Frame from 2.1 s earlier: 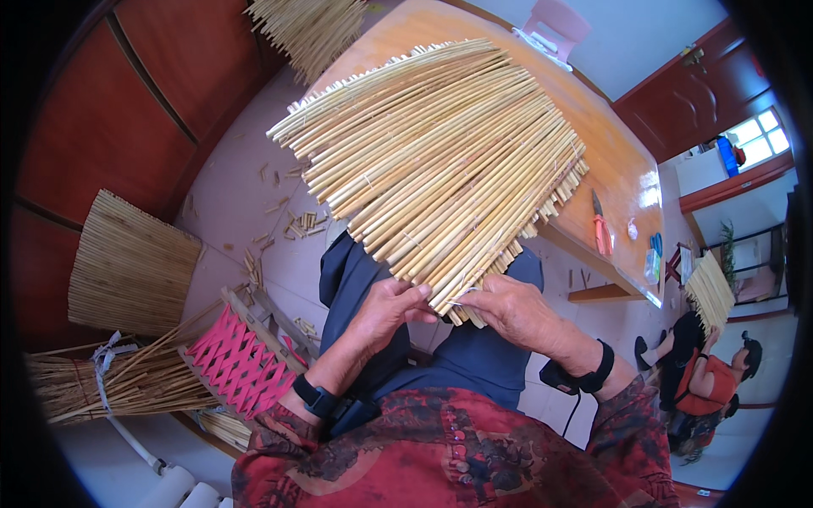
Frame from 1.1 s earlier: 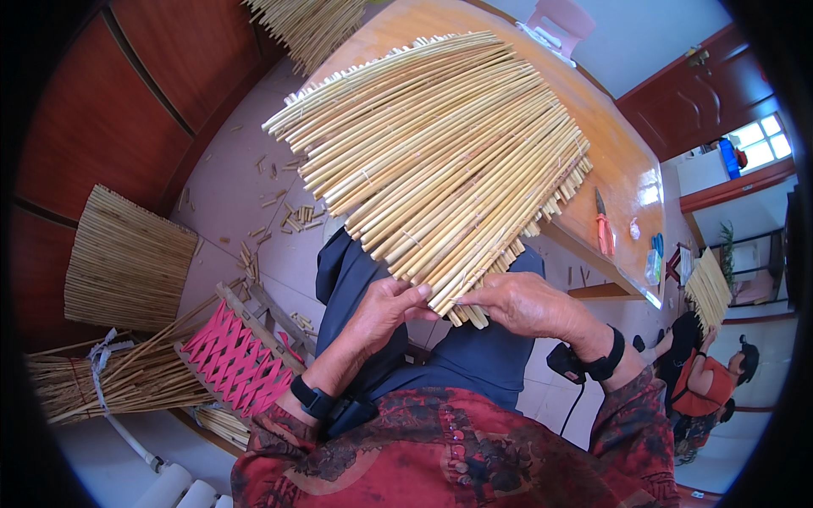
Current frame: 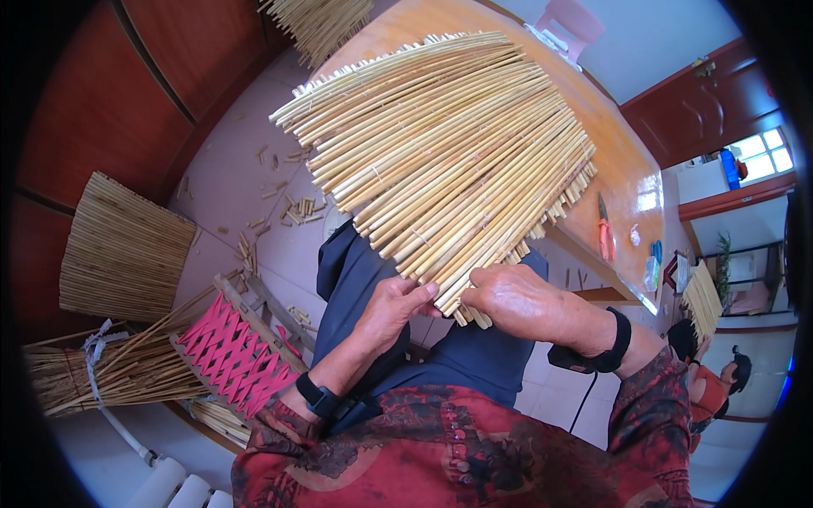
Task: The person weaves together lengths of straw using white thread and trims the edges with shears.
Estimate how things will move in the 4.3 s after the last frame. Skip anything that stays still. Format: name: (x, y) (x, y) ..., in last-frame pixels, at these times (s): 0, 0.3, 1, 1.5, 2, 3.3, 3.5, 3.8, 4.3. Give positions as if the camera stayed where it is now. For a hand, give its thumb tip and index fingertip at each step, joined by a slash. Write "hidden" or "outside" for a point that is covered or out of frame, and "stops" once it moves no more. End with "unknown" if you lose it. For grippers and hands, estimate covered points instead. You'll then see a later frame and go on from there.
left hand: (435, 288)/(442, 282) (414, 323)/(417, 292) (452, 289)/(475, 276) (463, 302)/(486, 276) (468, 309)/(489, 281) (463, 308)/(485, 281) (466, 305)/(486, 279) stops
right hand: (484, 310)/(483, 305) (497, 301)/(493, 296) (516, 300)/(516, 294) (547, 307)/(542, 297) (544, 316)/(537, 304) (511, 325)/(514, 315) (523, 322)/(524, 314) (528, 322)/(527, 313) (517, 328)/(519, 319)

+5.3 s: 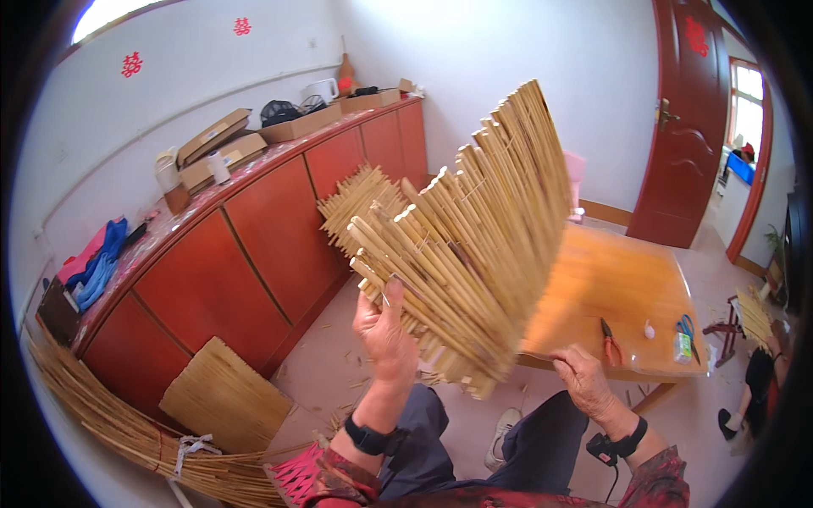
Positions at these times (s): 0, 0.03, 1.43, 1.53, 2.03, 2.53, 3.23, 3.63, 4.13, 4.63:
woven straw mat: (473, 248) (479, 248) (503, 318) stops
red-handled shears: (610, 343) (610, 343) (610, 343) (608, 342) (548, 372) (459, 405) (443, 391) (441, 386) stops
left hand: (399, 283)/(395, 270) (395, 283)/(394, 271) (444, 430)/(445, 424) (442, 433)/(442, 426) (477, 432)/(482, 426) (456, 414)/(464, 416) (445, 402)/(452, 404) (442, 400)/(452, 399) (438, 398)/(447, 403) (400, 359)/(418, 370)
right hand: (558, 369)/(555, 361) (555, 370)/(551, 363) (617, 351)/(620, 347) (611, 352)/(612, 356) (563, 382)/(558, 377) (472, 414)/(471, 406) (456, 400)/(460, 393) (449, 410)/(456, 389) (455, 402)/(456, 386) (452, 395)/(458, 380)

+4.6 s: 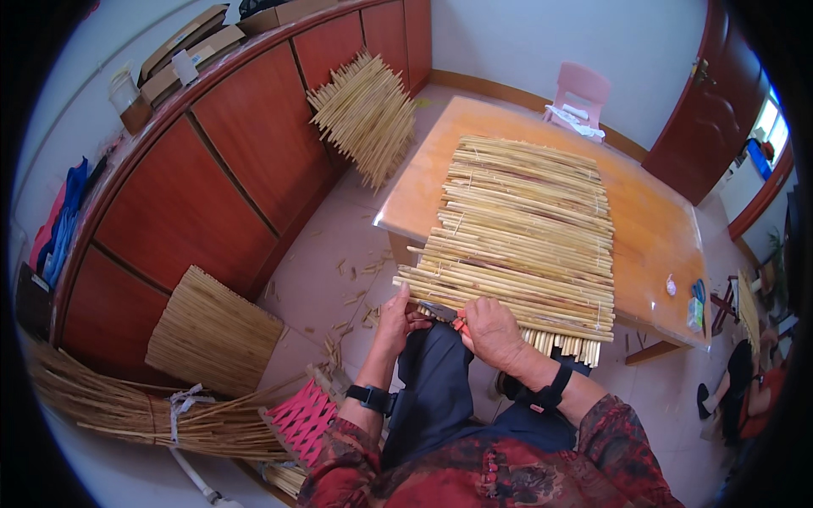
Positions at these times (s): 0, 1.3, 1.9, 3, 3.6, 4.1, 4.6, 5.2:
red-handled shears: (455, 319) (487, 317) (475, 339) (461, 332) (464, 324) (466, 324) (466, 309) (472, 324)
left hand: (403, 285)/(422, 296) (414, 291)/(429, 295) (480, 359)/(484, 358) (464, 353)/(477, 354) (428, 338)/(439, 340) (402, 305)/(418, 309) (406, 285)/(428, 302) (408, 287)/(428, 302)
right hand: (463, 330)/(471, 313) (492, 321)/(495, 308) (490, 344)/(483, 335) (468, 355)/(473, 319) (482, 337)/(481, 307) (476, 334)/(479, 300) (475, 305)/(481, 295) (478, 307)/(481, 298)

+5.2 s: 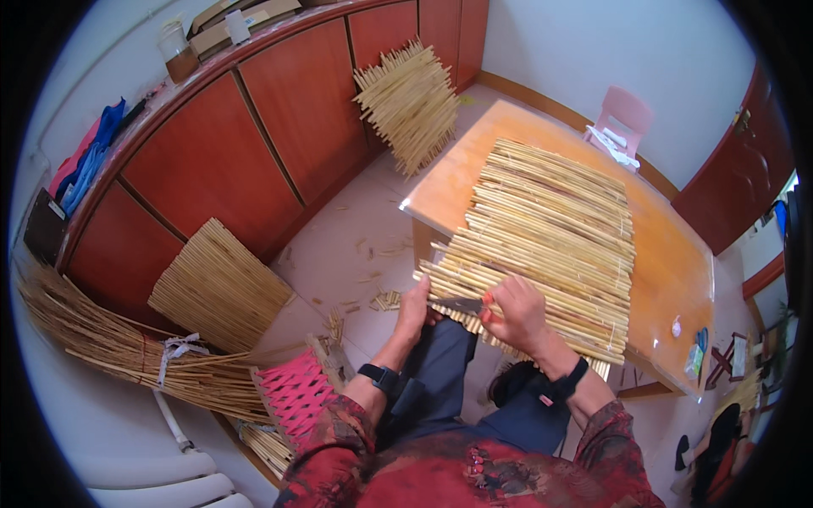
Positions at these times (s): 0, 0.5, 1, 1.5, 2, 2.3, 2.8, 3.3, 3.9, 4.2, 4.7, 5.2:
woven straw mat: (544, 244) (552, 240) (561, 245) (547, 247) (536, 241) (533, 246) (533, 244) (533, 238) (532, 244) stops
red-handled shears: (480, 307) (536, 280) (633, 307) (641, 311) stops
needle with white thread: hidden hidden hidden hidden (461, 311) (453, 300) (444, 287) (438, 281) (472, 297) (467, 311) (459, 316) (454, 322)
left hand: (424, 265)/(441, 284) (431, 272)/(443, 287) (428, 272)/(440, 278) (425, 289)/(438, 292) (432, 297)/(444, 300) (435, 300)/(444, 301) (445, 304)/(445, 300) (444, 305)/(444, 304) (425, 307)/(437, 309) (426, 304)/(439, 310) (424, 298)/(438, 302) (435, 310)/(442, 314)
right hand: (488, 295)/(493, 286) (540, 293)/(546, 283) (622, 315)/(629, 313) (636, 320)/(646, 319) (463, 314)/(476, 311) (457, 304)/(465, 302) (453, 281)/(452, 284) (448, 289)/(448, 293) (485, 310)/(485, 306) (479, 322)/(481, 317) (476, 326)/(475, 319) (473, 326)/(473, 323)

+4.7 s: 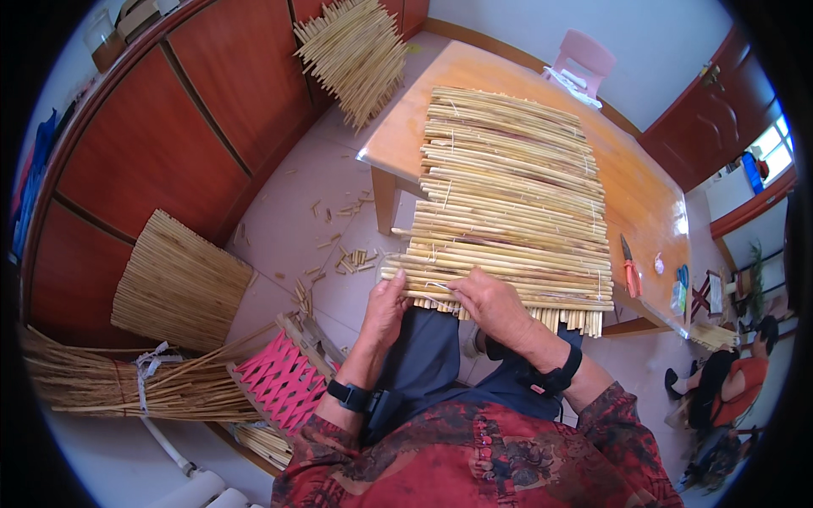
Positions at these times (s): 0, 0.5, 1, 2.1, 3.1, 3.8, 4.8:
needle with white thread: (438, 287) (429, 299) (422, 290) (418, 285) (411, 283) (407, 281) (404, 282)
left hand: (396, 272)/(411, 273) (410, 283)/(418, 286) (409, 291)/(417, 291) (413, 308)/(415, 293) (417, 306)/(417, 294) (415, 303)/(418, 294) (416, 298)/(423, 295)

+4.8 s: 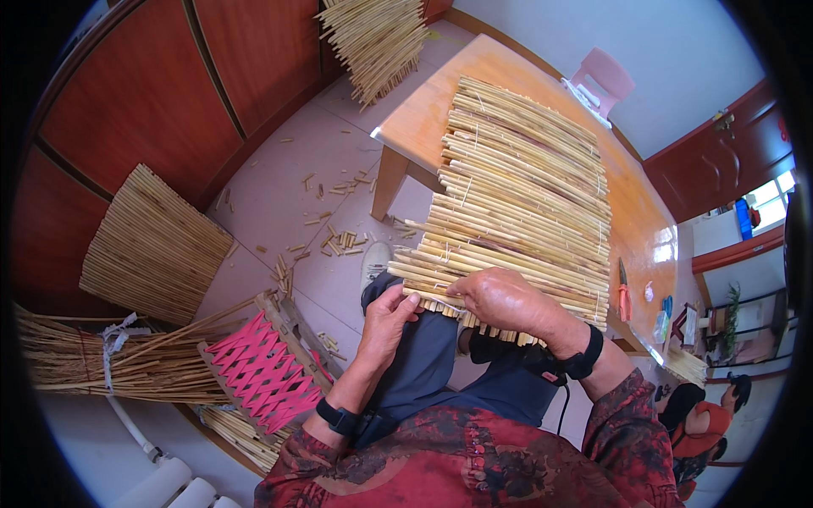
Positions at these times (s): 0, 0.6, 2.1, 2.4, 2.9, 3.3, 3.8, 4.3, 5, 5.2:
woven straw mat: (518, 201) (518, 203) (537, 213) (576, 200) (689, 211) (710, 242) (608, 242) (605, 261) (630, 264) (637, 262)
needle with white thread: (441, 291) hidden (613, 340) (613, 340) (613, 340) hidden hidden hidden hidden hidden
left hand: (417, 296)/(422, 292) (416, 296)/(423, 292) (419, 264)/(429, 265) (472, 241)/(473, 244) (665, 272)/(661, 253) (694, 313)/(708, 296) (550, 361)/(597, 326) (565, 356)/(584, 344) (594, 362)/(614, 353) (602, 360)/(625, 349)

